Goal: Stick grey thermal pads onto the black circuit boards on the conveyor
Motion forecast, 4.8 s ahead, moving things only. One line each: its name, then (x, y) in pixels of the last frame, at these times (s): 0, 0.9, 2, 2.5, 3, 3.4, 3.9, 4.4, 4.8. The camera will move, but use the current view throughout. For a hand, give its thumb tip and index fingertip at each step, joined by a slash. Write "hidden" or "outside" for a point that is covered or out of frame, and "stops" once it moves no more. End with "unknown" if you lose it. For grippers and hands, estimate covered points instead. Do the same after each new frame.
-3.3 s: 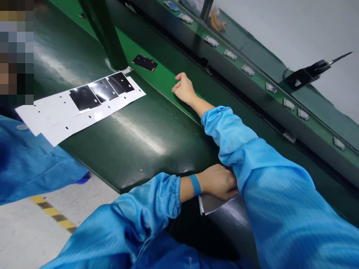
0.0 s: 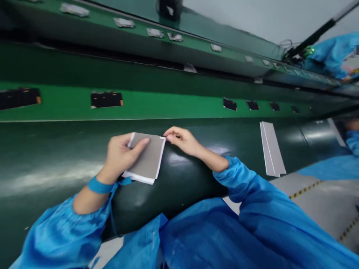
stack of grey thermal pad sheets with white backing: (146, 157) (175, 157) (177, 161) (177, 162) (174, 161) (172, 158) (173, 160) stops
left hand: (151, 140)/(144, 148) (179, 143)/(170, 152) (183, 146)/(177, 149) (183, 145)/(177, 148) (182, 143)/(178, 145) (177, 141)/(174, 143) (177, 143)/(177, 143) stops
right hand: (164, 136)/(166, 137) (188, 142)/(187, 141) (188, 144)/(188, 138) (190, 143)/(190, 139) (189, 133)/(195, 125) (181, 128)/(184, 118) (188, 123)/(194, 116) stops

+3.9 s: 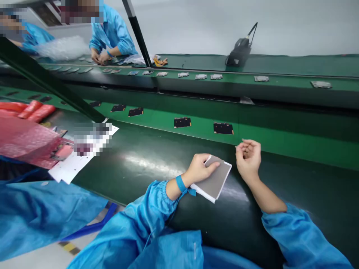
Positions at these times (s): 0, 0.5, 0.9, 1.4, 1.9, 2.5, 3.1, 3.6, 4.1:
stack of grey thermal pad sheets with white backing: (213, 178) (213, 178) (213, 179) (213, 179) (211, 175) (197, 177) (196, 180) stops
left hand: (220, 163)/(220, 164) (220, 164)/(220, 164) (220, 164)/(220, 164) (220, 165)/(221, 164) (217, 160)/(217, 160) (204, 163)/(199, 168) (207, 168)/(203, 169) stops
right hand: (236, 149)/(244, 143) (237, 148)/(245, 143) (236, 148)/(244, 143) (237, 148)/(243, 143) (239, 147)/(247, 141) (189, 116)/(193, 107) (161, 121)/(157, 116) (166, 123)/(161, 119) (158, 117)/(159, 114)

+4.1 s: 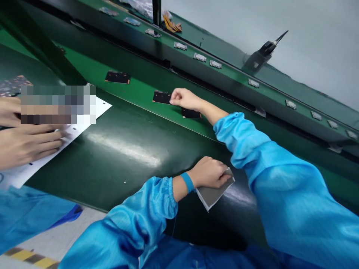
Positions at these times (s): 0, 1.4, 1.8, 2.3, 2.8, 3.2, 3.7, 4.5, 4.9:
stack of grey thermal pad sheets with white backing: (214, 187) (214, 182) (218, 172) (216, 172) (216, 173) (217, 176) (215, 186) (211, 191) (211, 190)
left hand: (228, 177)/(221, 176) (225, 170)/(216, 170) (227, 158)/(216, 161) (224, 158)/(215, 161) (225, 159)/(216, 162) (225, 161)/(218, 166) (226, 174)/(217, 177) (226, 180)/(221, 183) (226, 180)/(221, 183)
right hand: (171, 104)/(173, 101) (201, 124)/(205, 124) (228, 157)/(225, 155) (231, 160)/(233, 162) (231, 159)/(233, 156) (226, 140)/(230, 135) (186, 108)/(184, 99) (169, 109)/(169, 99) (173, 111)/(175, 102)

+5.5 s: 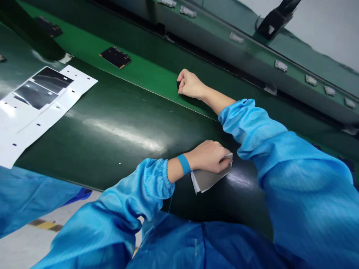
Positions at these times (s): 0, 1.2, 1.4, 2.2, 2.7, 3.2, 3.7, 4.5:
stack of grey thermal pad sheets with white backing: (210, 172) hidden hidden hidden (220, 154) (218, 159) (218, 161) (214, 169)
right hand: (180, 93)/(180, 82) (117, 66)/(122, 63) (120, 68)/(128, 65) (145, 77)/(146, 64) (232, 138)/(231, 139) (232, 142)/(230, 143) (235, 141)/(235, 142) (208, 104)/(216, 92)

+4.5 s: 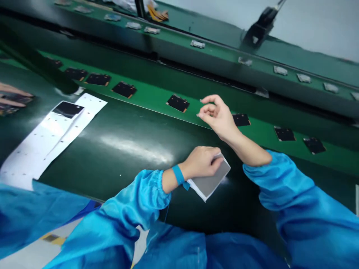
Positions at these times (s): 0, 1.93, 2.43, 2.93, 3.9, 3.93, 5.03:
stack of grey thermal pad sheets with white backing: (209, 176) (210, 182) (209, 183) (208, 184) (208, 159) (208, 159) (211, 162)
left hand: (220, 159)/(215, 162) (224, 170)/(220, 171) unknown
right hand: (195, 116)/(202, 105) (135, 92)/(135, 81) (119, 95)/(121, 95) (130, 97)/(128, 96) (215, 140)/(213, 141) (216, 140)/(214, 141) (216, 144)/(216, 139)

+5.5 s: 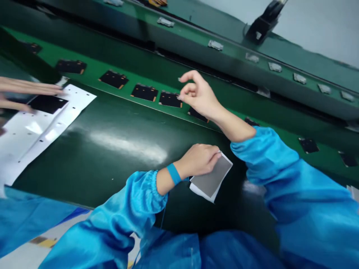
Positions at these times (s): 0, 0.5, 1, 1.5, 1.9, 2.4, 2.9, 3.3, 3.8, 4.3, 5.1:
stack of grey thermal pad sheets with white backing: (211, 176) (211, 184) (211, 184) (212, 184) (211, 185) (212, 184) (210, 176) (211, 161) (211, 167) (213, 156) (208, 159)
left hand: (219, 155)/(213, 161) (223, 163)/(217, 164) (223, 162)/(218, 164) (223, 163)/(220, 164) (224, 168)/(217, 165) (222, 167)/(218, 165) (218, 156)/(215, 159) (215, 142)/(206, 150) (215, 148)/(207, 154) (222, 145)/(210, 146) (220, 147)/(214, 148)
right hand: (176, 99)/(181, 85) (139, 97)/(139, 88) (152, 101)/(147, 93) (150, 93)/(152, 85) (130, 91)/(134, 89) (141, 93)/(141, 92) (148, 99)/(151, 89) (215, 142)/(217, 142) (214, 144)/(216, 148) (227, 147)/(232, 139) (229, 129)/(238, 114)

